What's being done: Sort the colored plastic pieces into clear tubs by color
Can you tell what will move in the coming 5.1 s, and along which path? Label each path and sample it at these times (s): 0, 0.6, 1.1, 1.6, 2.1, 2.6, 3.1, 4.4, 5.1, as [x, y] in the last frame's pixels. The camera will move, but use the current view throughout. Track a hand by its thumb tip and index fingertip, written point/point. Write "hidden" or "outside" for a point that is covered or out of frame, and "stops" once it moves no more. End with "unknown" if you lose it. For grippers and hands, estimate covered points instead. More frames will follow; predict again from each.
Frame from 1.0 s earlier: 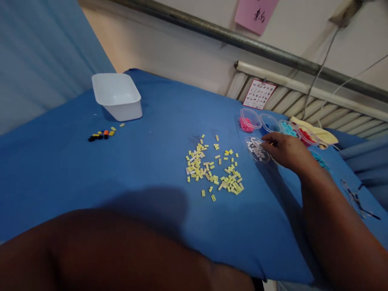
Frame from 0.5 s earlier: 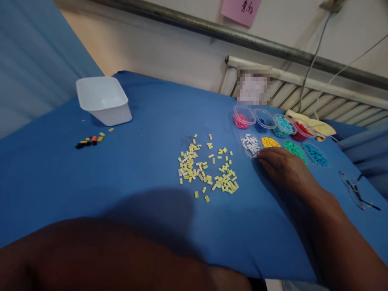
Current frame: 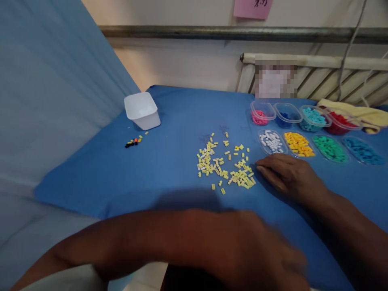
small white plastic piece: hidden hidden hidden hidden [217, 153] [229, 145] [276, 133] hidden hidden

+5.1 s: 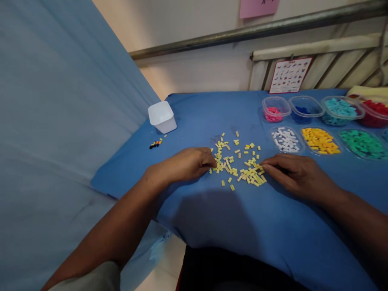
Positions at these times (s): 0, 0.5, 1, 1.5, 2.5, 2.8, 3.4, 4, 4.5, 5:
small white plastic piece: hidden hidden [223, 149] [241, 141] [272, 127] hidden hidden hidden hidden hidden
left hand: [209, 167]/[216, 172] [211, 167]/[215, 169] [219, 153]/[221, 152] [264, 167]/[263, 167] [220, 125]/[223, 127] [223, 122]/[226, 122] [217, 115]/[233, 120] [207, 111]/[223, 116] [224, 120]/[241, 131] [220, 119]/[239, 129]
right hand: [266, 169]/[260, 170] [266, 171]/[261, 171] [265, 169]/[260, 170] [263, 169]/[258, 159] [276, 127]/[273, 127] [282, 131]/[276, 130] [227, 145]/[226, 135] [231, 124]/[226, 124] [241, 132]/[228, 142] [247, 134]/[232, 140]

